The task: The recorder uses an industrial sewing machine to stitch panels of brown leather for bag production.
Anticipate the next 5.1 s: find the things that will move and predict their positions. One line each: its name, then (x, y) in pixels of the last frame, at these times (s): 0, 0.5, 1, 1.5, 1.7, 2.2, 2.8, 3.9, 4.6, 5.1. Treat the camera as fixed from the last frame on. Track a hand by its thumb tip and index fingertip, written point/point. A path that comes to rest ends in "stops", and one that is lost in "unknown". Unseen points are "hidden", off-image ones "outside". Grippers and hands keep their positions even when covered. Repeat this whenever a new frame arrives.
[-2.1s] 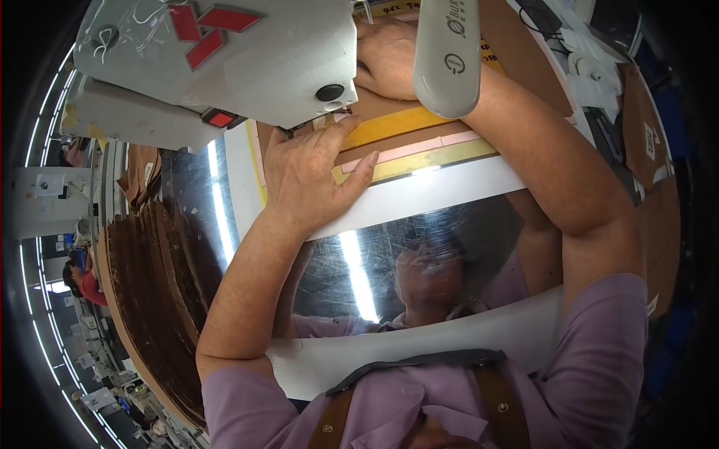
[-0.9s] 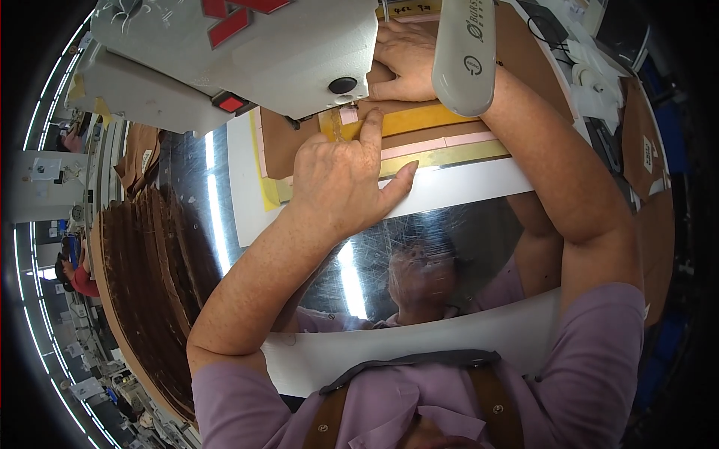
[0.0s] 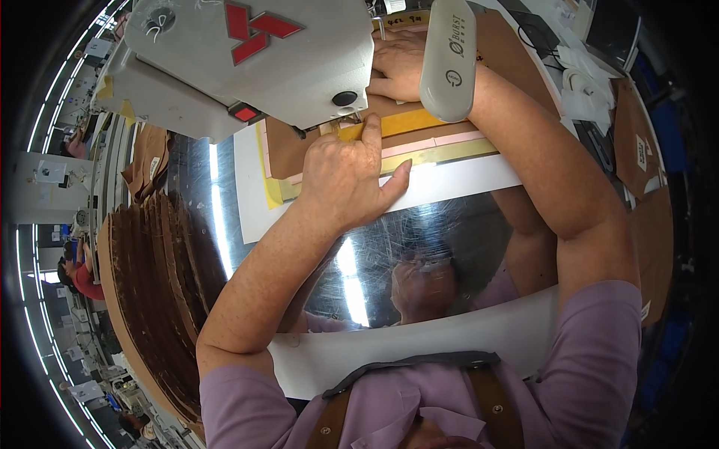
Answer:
brown panel with logo pocket: (410, 103) (413, 119) (414, 147) (416, 173) (418, 179) (426, 164) (417, 162) (358, 184) (322, 190) (329, 191)
left hand: (401, 167)/(371, 115) (408, 204)/(381, 148) (420, 248)/(391, 181) (424, 279)/(396, 214) (424, 271)/(403, 220) (407, 197)/(378, 145) (397, 201)/(385, 145) (336, 208)/(322, 155) (308, 202)/(285, 154) (359, 197)/(353, 142)
right hand: (362, 96)/(352, 69) (378, 91)/(371, 80) (392, 117)/(377, 97) (395, 150)/(381, 131) (396, 158)/(383, 135) (444, 156)/(450, 113) (446, 174)/(453, 121) (382, 193)/(390, 133) (355, 199)/(359, 141) (369, 182)/(373, 158)

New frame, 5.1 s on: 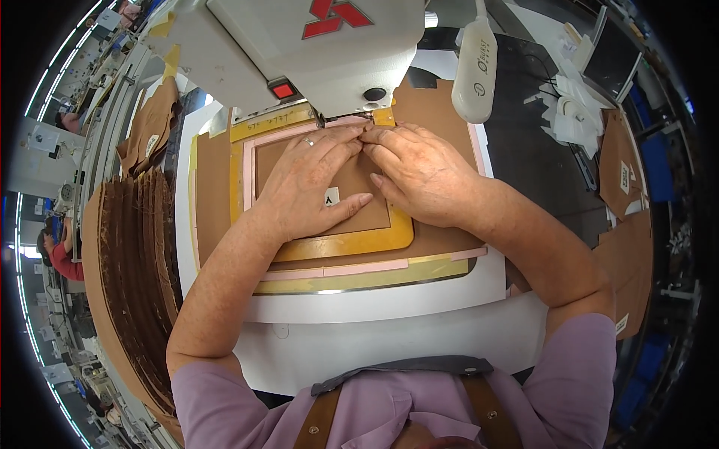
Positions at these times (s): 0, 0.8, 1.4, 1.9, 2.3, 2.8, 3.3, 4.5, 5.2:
brown panel with logo pocket: (331, 185) (327, 191) (328, 181) (327, 158) (325, 135) (321, 117) (321, 115) (426, 93) (603, 277)
left hand: (359, 194)/(359, 141) (365, 195)/(369, 136) (368, 186)/(369, 131) (364, 187)/(370, 149) (350, 188)/(360, 151) (351, 149)/(353, 120) (225, 140)/(219, 129) (284, 136)/(277, 136) (539, 381)/(551, 379)
right hand: (372, 180)/(377, 158) (396, 258)/(398, 229) (394, 244)/(395, 220) (389, 211)/(386, 185) (387, 187)/(383, 152) (390, 149)/(386, 117) (417, 122)/(422, 92) (493, 99)/(497, 101) (676, 272)/(681, 264)

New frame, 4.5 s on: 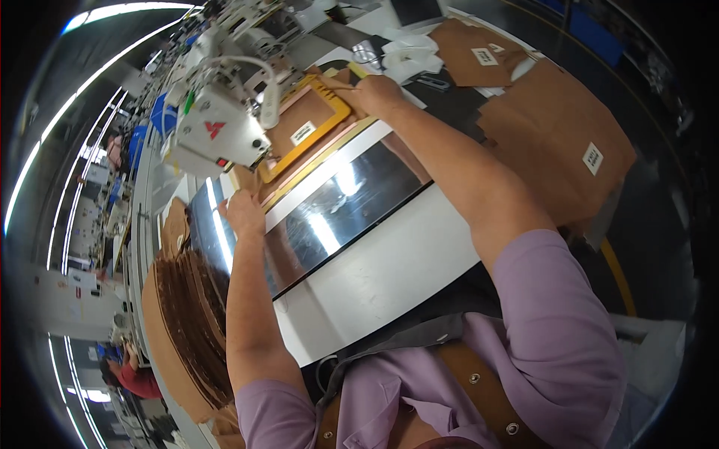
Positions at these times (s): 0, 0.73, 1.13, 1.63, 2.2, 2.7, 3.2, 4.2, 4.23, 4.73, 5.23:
brown panel with logo pocket: (299, 126) (548, 142) (563, 141) stops
small white tag: hidden hidden hidden hidden hidden hidden (428, 65) (318, 175) (318, 175) (310, 178) (282, 182)
left hand: (256, 194)/(253, 197) (513, 251)/(518, 240) (360, 226)/(356, 218) (300, 252)/(294, 251) (302, 252)/(296, 249) (326, 209)/(316, 203) (333, 206)/(325, 203) (311, 164)/(319, 165) (309, 165)/(317, 166) (317, 183)/(308, 172) (286, 181)/(279, 178)
right hand: (355, 98)/(364, 96) (618, 73)/(618, 64) (519, 72)/(522, 67) (417, 63)/(419, 59) (429, 65)/(427, 64) (415, 65)/(421, 65) (429, 70)/(433, 68) (321, 171)/(327, 169) (319, 172)/(325, 169) (328, 170)/(324, 165) (328, 186)/(320, 168)

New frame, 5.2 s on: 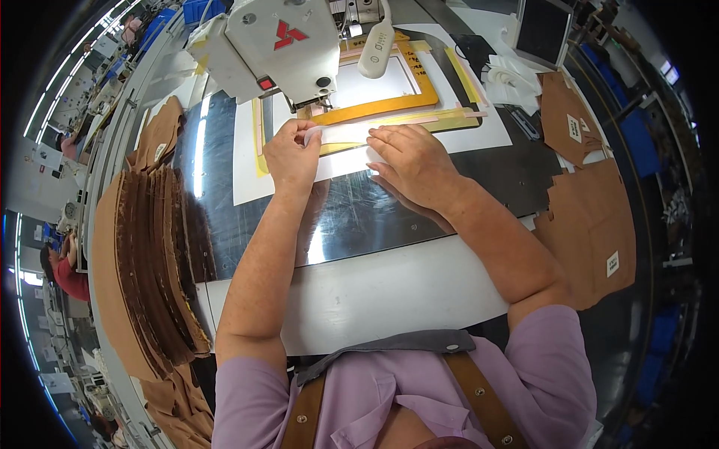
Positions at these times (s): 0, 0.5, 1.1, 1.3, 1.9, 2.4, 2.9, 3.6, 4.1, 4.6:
plain brown panel: hidden hidden hidden hidden hidden hidden hidden hidden (110, 300) (126, 278)
left hand: (317, 135)/(310, 127) (348, 159)/(335, 130) (369, 156)/(335, 124) (369, 155)/(337, 123) (365, 154)/(334, 118) (360, 151)/(330, 119) (358, 145)/(328, 117) (338, 157)/(323, 128) (107, 232)/(104, 238) (115, 268)/(112, 270)
right hand: (373, 168)/(373, 144) (377, 162)/(385, 129) (383, 142)/(400, 114) (385, 137)/(405, 112) (387, 126)/(417, 96) (376, 125)/(413, 100) (382, 115)/(423, 90) (400, 108)/(449, 93) (419, 102)/(454, 86) (426, 100)/(446, 86)

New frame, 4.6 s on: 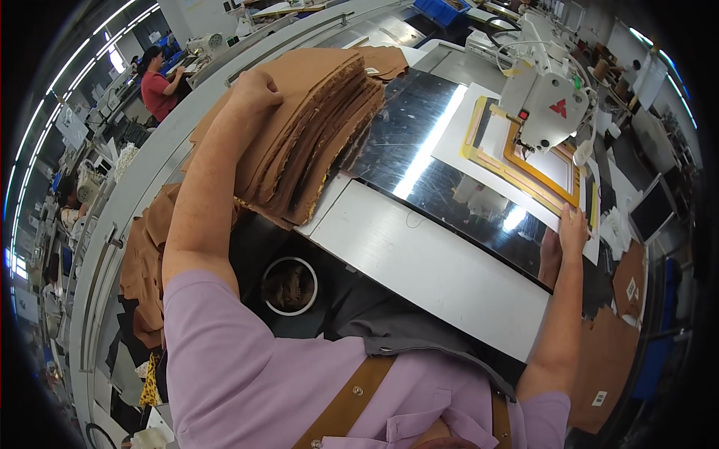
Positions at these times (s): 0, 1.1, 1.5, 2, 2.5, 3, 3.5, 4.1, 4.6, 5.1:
plain brown panel: (275, 112) (514, 266) (500, 297) (501, 297) (502, 267) (503, 246) (514, 251) (518, 247) (513, 228) (526, 194)
left hand: (278, 96)/(270, 95) (466, 296)/(473, 288) (489, 251)/(501, 203) (499, 212)/(492, 210) (483, 167)/(477, 165) (487, 149)/(480, 142) (484, 168)/(478, 165) (484, 161)/(479, 159) (470, 130)/(471, 124) (463, 127)/(468, 118)
right hand: (564, 206)/(577, 208) (550, 227)/(526, 202) (564, 242)/(550, 234) (560, 283)/(559, 273) (571, 231)/(574, 241) (574, 211)/(574, 217) (565, 230)/(573, 228) (575, 222)/(578, 230) (576, 186)/(579, 192) (586, 150)/(588, 154)

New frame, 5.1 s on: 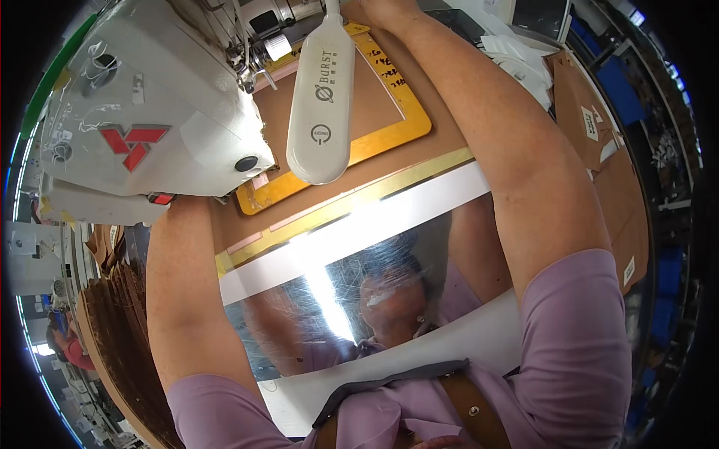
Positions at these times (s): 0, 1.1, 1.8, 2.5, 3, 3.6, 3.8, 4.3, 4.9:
plain brown panel: (343, 140) (332, 134) (308, 151) (299, 152) (308, 142) (346, 121) (345, 121) (332, 135) (345, 127)
left hand: (208, 171)/(202, 153) (257, 264)/(210, 213) (251, 279)/(208, 234) (272, 281)/(227, 234) (263, 282)/(223, 234) (254, 282)/(218, 238) (252, 280)/(217, 238) (249, 276)/(221, 238) (232, 289)/(217, 278)
right hand: (362, 1)/(371, 2) (447, 124)/(452, 83) (461, 169)/(449, 118) (482, 159)/(475, 109) (487, 160)/(482, 115) (478, 157)/(480, 121) (475, 158)/(483, 126) (483, 153)/(485, 121) (527, 141)/(535, 121)

